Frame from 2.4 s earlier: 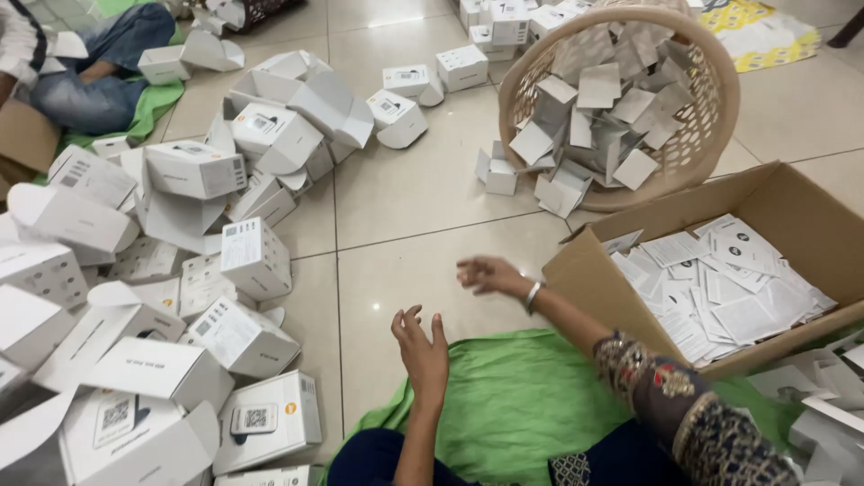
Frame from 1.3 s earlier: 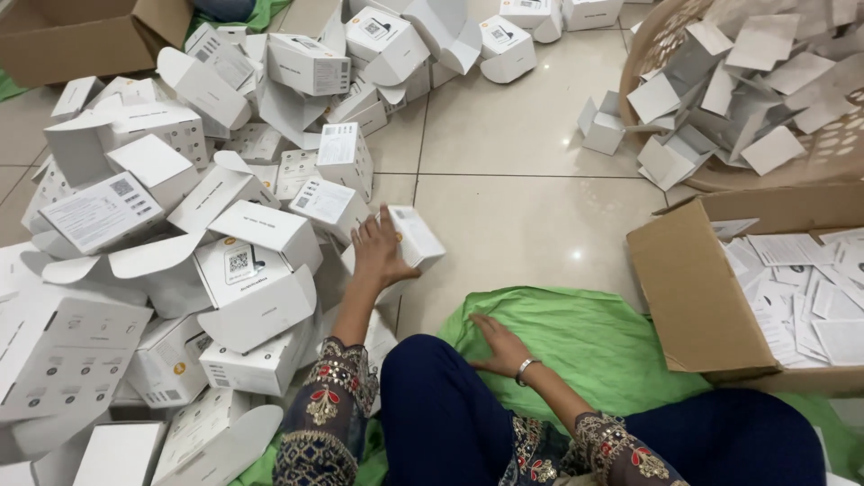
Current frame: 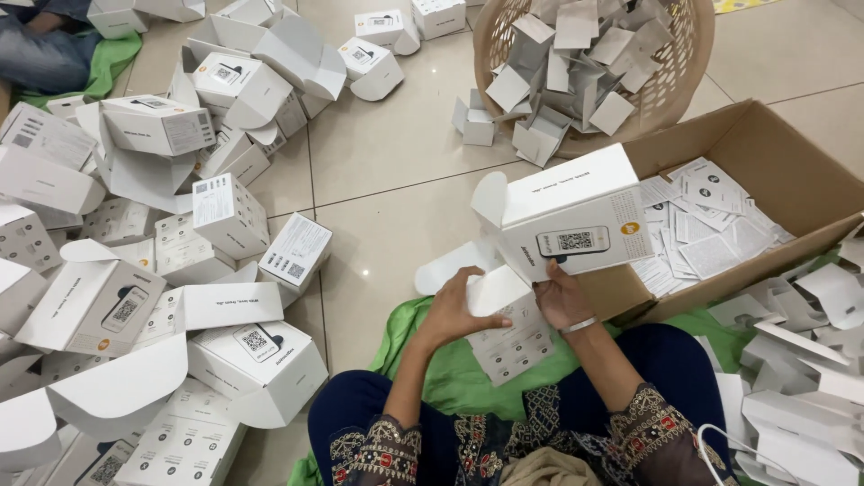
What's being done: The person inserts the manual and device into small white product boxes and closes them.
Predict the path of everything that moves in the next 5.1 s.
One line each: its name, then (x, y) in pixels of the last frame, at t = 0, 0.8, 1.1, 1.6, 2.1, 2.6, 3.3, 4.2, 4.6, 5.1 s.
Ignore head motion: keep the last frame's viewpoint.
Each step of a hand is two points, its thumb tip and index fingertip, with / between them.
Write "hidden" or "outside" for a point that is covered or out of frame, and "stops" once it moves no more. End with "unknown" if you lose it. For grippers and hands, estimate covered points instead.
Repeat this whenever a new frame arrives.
white product box with QR code print: (567, 223) (646, 188) (530, 231) (501, 279) (489, 307) (474, 292) (484, 288) stops
white product box with open lid: (497, 321) (401, 264) (385, 266) (380, 273) stops
white QR code card: (601, 185) (601, 185) (601, 185) (601, 185) (601, 185) (601, 185) (601, 185) (609, 187) (578, 203) (566, 215)
left hand: (509, 324)/(477, 278) (435, 296)/(407, 245) (459, 290)/(403, 227) (467, 275)/(458, 261) (437, 263)/(430, 267) (387, 252)/(391, 245) (485, 283)/(472, 256) (587, 229)/(593, 199) (593, 209)/(609, 192) (565, 208)/(593, 203)
right hand: (547, 263)/(543, 251) (582, 220)/(576, 206) (526, 269)/(518, 281) (542, 292)/(545, 313) (583, 260)/(538, 270) (482, 374)/(489, 360) (543, 271)/(545, 264) (642, 257)/(640, 234) (641, 255)/(642, 228) (651, 240)/(655, 225)

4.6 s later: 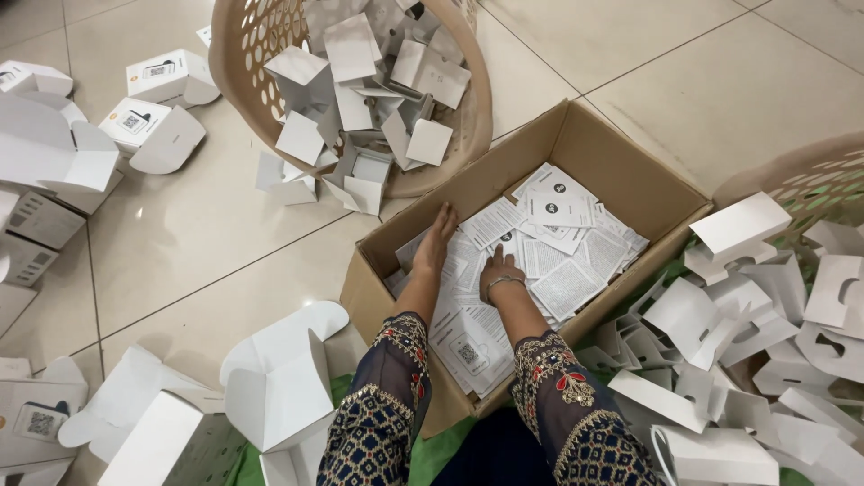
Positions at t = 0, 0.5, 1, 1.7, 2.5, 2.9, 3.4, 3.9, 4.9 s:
folded paper manual with round logo: hidden (496, 219) (486, 210) (511, 207) (466, 246) (470, 201) (462, 206) (470, 222) (271, 408)
white QR code card: (412, 248) (404, 263) (408, 261) (473, 241) (456, 251) hidden hidden hidden (330, 379)
left hand: (429, 252)/(443, 226) (399, 257)/(433, 239) (407, 250)/(425, 246) (453, 226)/(448, 209) (461, 246)/(459, 229) (444, 219)/(461, 188) (436, 233)/(457, 199) (435, 254)/(463, 227) (251, 440)/(238, 404)
right hand: (493, 290)/(491, 254) (495, 275)/(499, 253) (492, 237)/(489, 213) (522, 219)/(544, 213) (487, 263)/(471, 257) (476, 315)/(508, 262) (478, 289)/(472, 262) (473, 271)/(471, 265) (411, 401)/(408, 388)

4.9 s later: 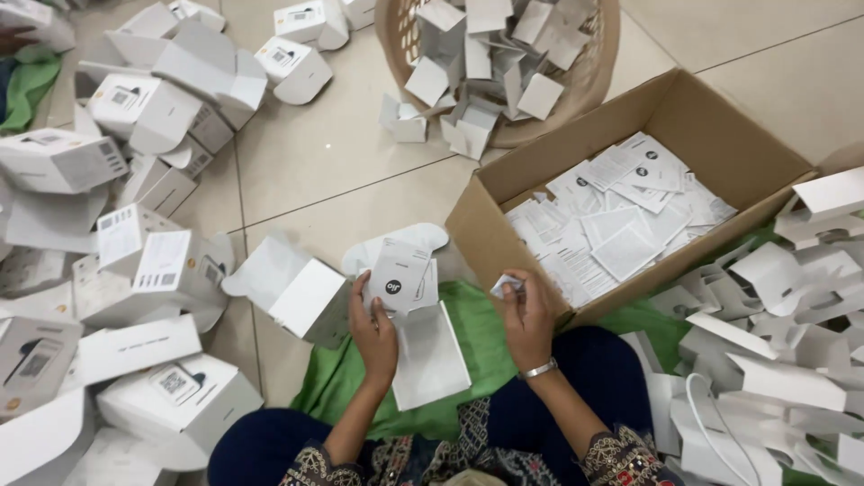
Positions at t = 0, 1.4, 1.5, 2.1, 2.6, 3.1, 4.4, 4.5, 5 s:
folded paper manual with round logo: (397, 277) (431, 371) (431, 371) hidden hidden hidden hidden hidden hidden
white QR code card: (421, 286) (436, 296) (446, 299) (446, 347) (431, 361) (431, 361) hidden hidden hidden
white cardboard tray insert with cutout: hidden hidden hidden hidden hidden (732, 284) (417, 381) (418, 379) (432, 306)
small folded white cardboard insert: hidden hidden hidden hidden hidden hidden (381, 317) (383, 317) (433, 365)
left hand: (376, 301)/(369, 273) (401, 323)/(375, 296) (421, 331)/(395, 300) (428, 326)/(416, 304) (495, 305)/(492, 285) (691, 324)/(702, 300) (402, 329)/(398, 323) (407, 328)/(397, 321) (429, 390)/(426, 360)
right hand: (510, 284)/(508, 275) (447, 318)/(448, 302) (448, 319)/(452, 298) (444, 341)/(441, 318) (439, 195)/(434, 181) (699, 323)/(687, 310) (407, 344)/(410, 308) (412, 337)/(412, 301) (463, 298)/(464, 269)

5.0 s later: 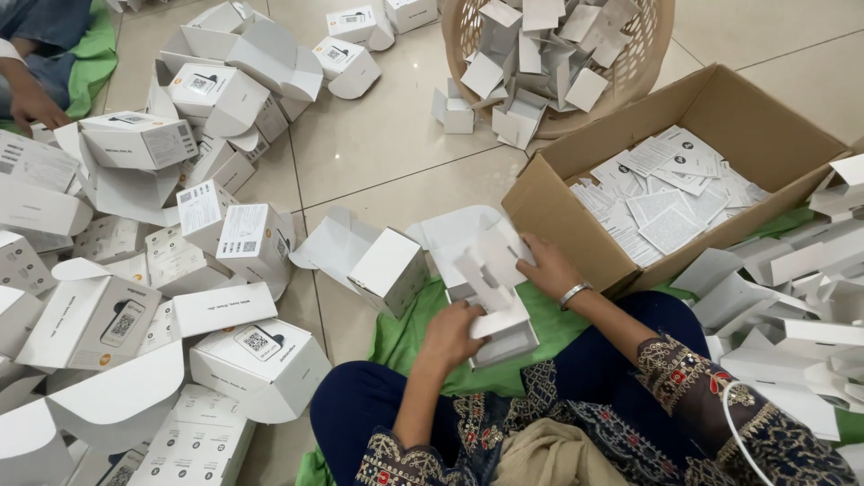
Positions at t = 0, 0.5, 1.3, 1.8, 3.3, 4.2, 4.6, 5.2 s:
white cardboard tray insert with cutout: (494, 267) (484, 302) (482, 315) (491, 311) (491, 311) hidden hidden hidden
small folded white cardboard insert: (494, 321) (435, 292) (414, 323) stops
folded white cardboard cover insert: hidden hidden hidden hidden (539, 118) (508, 290) (506, 302) (488, 317)
folded grey-white cardboard insert: hidden hidden hidden hidden (459, 158) (489, 175) stops
left hand: (488, 346)/(484, 319) (436, 314)/(412, 294) (468, 326)/(455, 320) (478, 273)/(475, 262) (468, 189)/(475, 182) (465, 267)/(456, 256) (468, 279)/(463, 276) (456, 285)/(458, 281)
right hand: (519, 265)/(519, 238) (507, 286)/(498, 260) (483, 351)/(488, 343) (515, 214)/(513, 182) (527, 196)/(519, 169) (495, 285)/(490, 269) (534, 270)/(543, 245) (501, 287)/(496, 281)

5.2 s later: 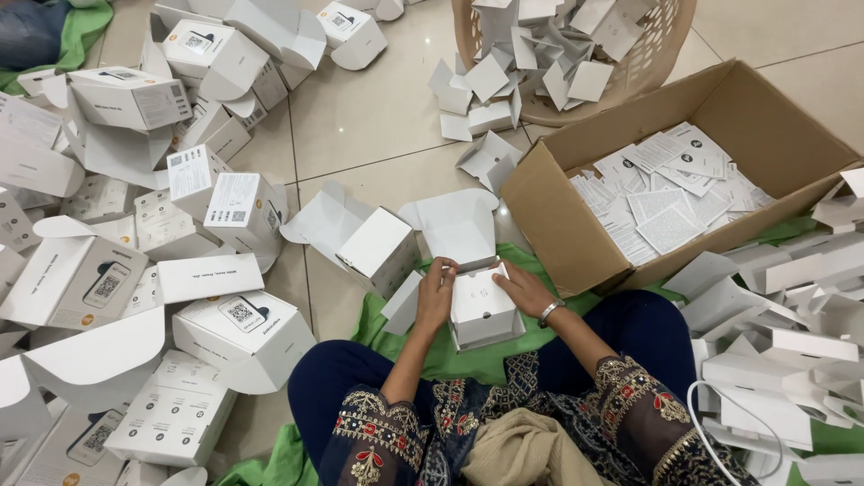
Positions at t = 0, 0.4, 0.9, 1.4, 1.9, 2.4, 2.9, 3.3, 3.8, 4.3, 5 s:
white product box with QR code print: (478, 286) (478, 286) (478, 286) (476, 287) (487, 287) (489, 293) (489, 296) (488, 298) (488, 300) (482, 307) (485, 258)
left hand: (451, 270)/(454, 266) (452, 267)/(456, 264) (462, 288)/(464, 278) (438, 265)/(426, 263) (448, 251)/(457, 251) (435, 251)/(447, 243) (439, 253)/(453, 256) (445, 261)/(451, 256) (402, 246)/(423, 244) (472, 312)/(447, 313) (434, 256)/(450, 246)
right hand: (496, 274)/(492, 269) (497, 272)/(490, 263) (486, 288)/(488, 263) (499, 310)/(483, 271) (507, 309)/(495, 276) (527, 299)/(542, 276) (521, 315)/(519, 305) (529, 311)/(526, 305) (585, 251)/(553, 246) (509, 310)/(513, 305) (534, 250)/(508, 238)

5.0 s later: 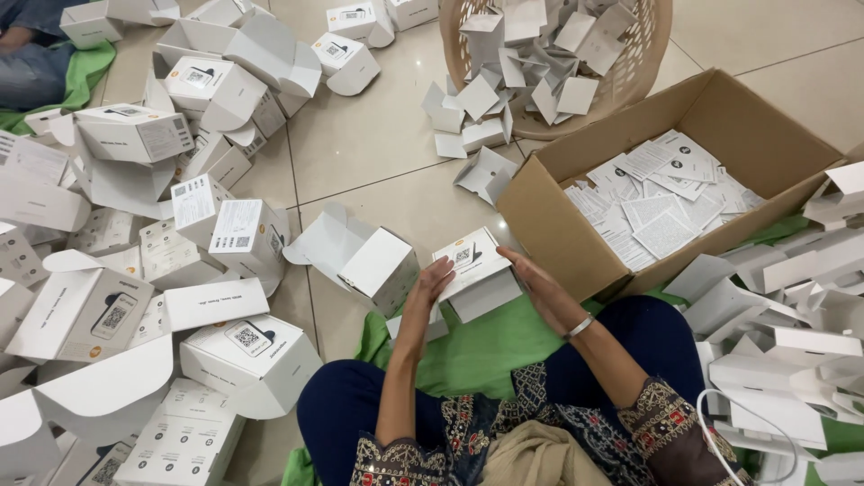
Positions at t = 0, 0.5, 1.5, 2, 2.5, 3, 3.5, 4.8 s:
white product box with QR code print: (475, 273) (457, 275) (478, 270) (480, 270) (483, 268) (482, 266) (480, 277) (409, 47)
left hand: (426, 273)/(443, 262) (420, 272)/(423, 259) (446, 277)/(439, 264) (439, 286)/(436, 267) (444, 285)/(442, 268) (440, 284)/(442, 271) (460, 294)/(439, 277) (324, 261)/(321, 252)
right hand: (523, 263)/(498, 252) (470, 288)/(470, 253) (514, 254)/(509, 245) (506, 267)/(510, 244) (510, 271)/(514, 240) (508, 281)/(510, 243) (509, 293)/(514, 264) (476, 38)/(449, 70)

